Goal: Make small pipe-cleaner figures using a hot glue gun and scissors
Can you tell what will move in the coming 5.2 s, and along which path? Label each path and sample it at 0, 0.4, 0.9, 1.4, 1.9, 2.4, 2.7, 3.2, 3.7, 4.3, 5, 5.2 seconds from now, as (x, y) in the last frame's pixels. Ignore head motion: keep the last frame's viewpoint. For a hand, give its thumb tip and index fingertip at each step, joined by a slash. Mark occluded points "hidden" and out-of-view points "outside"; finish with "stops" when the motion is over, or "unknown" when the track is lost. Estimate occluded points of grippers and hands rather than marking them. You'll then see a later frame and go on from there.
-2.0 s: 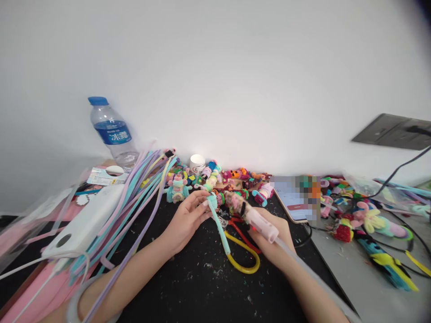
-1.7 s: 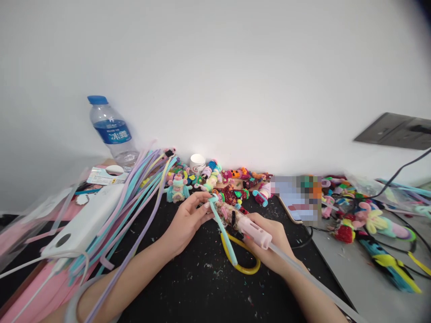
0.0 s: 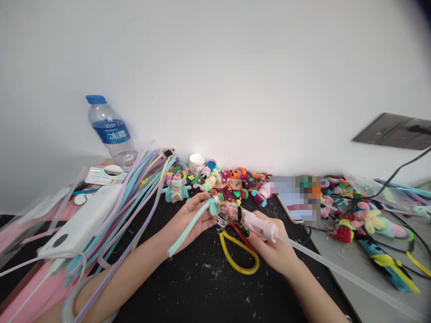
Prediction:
pink hot glue gun: (252, 223) (255, 221) (254, 221) (259, 221) (256, 222) (257, 221) (260, 212) (256, 199) stops
mint pipe-cleaner figure: (213, 206) (213, 207) (212, 208) (208, 207) (210, 211) (209, 211) (211, 207) (215, 208) (217, 211) (217, 212) (223, 216) (221, 216)
left hand: (211, 206)/(209, 197) (207, 206)/(208, 196) (207, 207)/(209, 191) (203, 205)/(206, 197) (205, 210)/(211, 195) (204, 210)/(211, 196) (207, 205)/(209, 196) (213, 206)/(216, 205) (220, 216)/(219, 205) (218, 219)/(218, 208) (222, 220)/(224, 208) (224, 225)/(223, 209)
right hand: (246, 230)/(255, 237) (250, 230)/(250, 235) (250, 229)/(249, 235) (253, 229)/(256, 237) (250, 233)/(250, 239) (250, 231)/(252, 237) (257, 221)/(254, 211) (256, 213)/(259, 190) (237, 231)/(225, 223) (238, 229)/(229, 226) (240, 227)/(237, 230) (238, 227)/(236, 230)

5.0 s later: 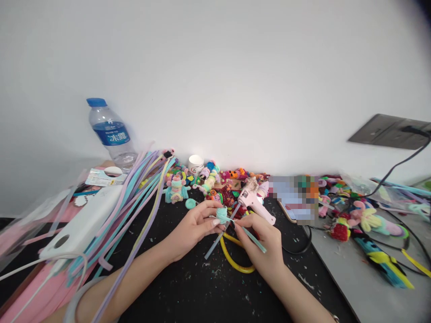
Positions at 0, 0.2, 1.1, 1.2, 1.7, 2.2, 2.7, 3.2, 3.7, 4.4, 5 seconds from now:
left hand: (221, 219)/(223, 208) (223, 224)/(222, 209) (222, 224)/(222, 213) (221, 226)/(222, 215) (224, 231)/(221, 213) (223, 230)/(223, 215) (223, 229)/(226, 217) (224, 228)/(225, 216) (223, 227)/(225, 217) (223, 224)/(223, 218) (223, 226)/(225, 224)
right hand: (238, 226)/(236, 230) (237, 226)/(235, 230) (239, 227)/(239, 233) (238, 226)/(239, 234) (234, 234)/(235, 240) (237, 229)/(237, 236) (237, 227)/(239, 238) (236, 227)/(234, 231) (236, 226)/(233, 231) (233, 228)/(228, 230) (231, 232)/(233, 239)

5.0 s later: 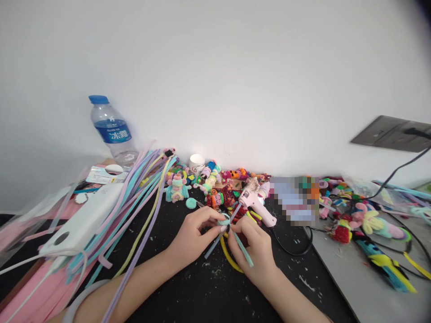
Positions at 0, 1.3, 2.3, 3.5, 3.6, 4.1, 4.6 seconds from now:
mint pipe-cleaner figure: (225, 222) (209, 203) (219, 218) (222, 218) (222, 219) (222, 218) (218, 214)
left hand: (223, 226)/(226, 224) (209, 202)/(211, 197) (218, 215)/(222, 212) (224, 226)/(224, 212) (224, 226)/(225, 213) (220, 217)/(222, 211) (215, 214)/(220, 211)
right hand: (232, 232)/(234, 239) (244, 224)/(239, 223) (236, 231)/(229, 228) (239, 223)/(235, 226) (239, 223)/(235, 228) (240, 221)/(236, 226) (228, 238)/(223, 239)

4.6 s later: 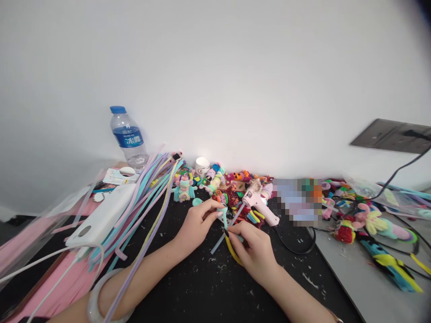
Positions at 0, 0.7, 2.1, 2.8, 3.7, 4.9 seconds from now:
mint pipe-cleaner figure: (223, 212) (206, 194) (203, 191) (204, 191) (212, 198) (197, 184)
scissors with red and yellow handles: (232, 241) (234, 233) (265, 207) (246, 222) (244, 223) (218, 230)
left hand: (220, 212)/(225, 210) (205, 194)/(207, 188) (202, 190)/(200, 186) (203, 191)/(201, 188) (214, 199)/(209, 199) (195, 188)/(197, 181)
right hand: (233, 234)/(229, 235) (246, 224)/(245, 230) (258, 213)/(262, 206) (246, 224)/(251, 217) (246, 225)/(250, 222) (223, 236)/(222, 228)

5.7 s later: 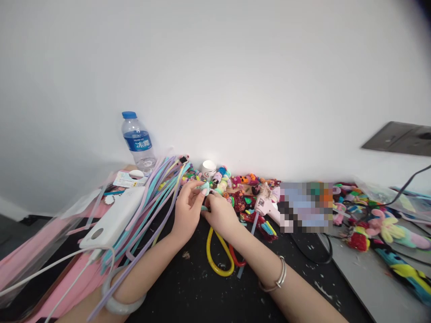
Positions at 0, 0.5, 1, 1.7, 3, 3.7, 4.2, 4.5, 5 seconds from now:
mint pipe-cleaner figure: (205, 188) (218, 197) (217, 198) (220, 203) (222, 208) stops
small mint pipe-cleaner disc: (204, 208) (221, 189) (219, 194) (222, 199) (224, 202) (225, 204) (227, 198) (225, 202) (225, 202)
left hand: (204, 191)/(205, 184) (218, 203)/(216, 190) (218, 203)/(217, 192) (221, 207)/(221, 197) (225, 207)/(222, 199) (226, 210)/(225, 200) (226, 208)/(221, 196) (226, 209)/(219, 199) (226, 210)/(218, 199)
right hand: (205, 210)/(206, 206) (230, 192)/(222, 192) (230, 195)/(220, 194) (232, 200)/(223, 201) (233, 203)/(226, 204) (228, 201)/(224, 198) (232, 199)/(224, 195) (230, 204)/(223, 200) (230, 205)/(223, 203)

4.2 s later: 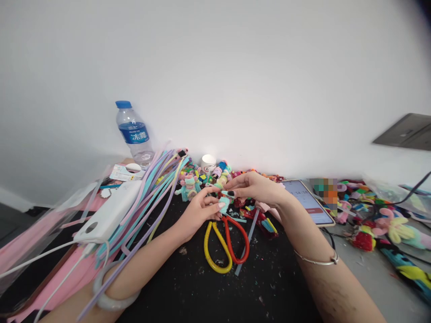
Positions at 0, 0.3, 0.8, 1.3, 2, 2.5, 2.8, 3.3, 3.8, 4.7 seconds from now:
mint pipe-cleaner figure: (224, 205) (223, 206) (223, 205) (225, 208) (226, 212) (224, 206) (222, 202) (216, 196) stops
small mint pipe-cleaner disc: (226, 194) (224, 197) (224, 197) (225, 201) (226, 206) (225, 200) (222, 196) hidden hidden hidden
lavender pipe cleaner: (142, 240) (142, 240) (142, 240) (142, 240) (142, 240) (142, 240) (142, 240) (142, 240) (142, 240) (140, 250)
left hand: (225, 204)/(221, 191) (225, 205)/(218, 194) (225, 206)/(218, 194) (227, 218)/(226, 195) (226, 218)/(230, 205) (228, 217)/(228, 197) (226, 208)/(224, 190) (219, 199)/(218, 193) (215, 196)/(213, 191) (217, 197)/(212, 189)
right hand: (232, 194)/(224, 190) (230, 199)/(222, 195) (230, 201)/(222, 199) (232, 203)/(224, 201) (234, 205)/(226, 194) (231, 201)/(226, 191) (228, 197)/(225, 188) (241, 177)/(233, 173) (170, 250)/(152, 225) (132, 287)/(153, 247)

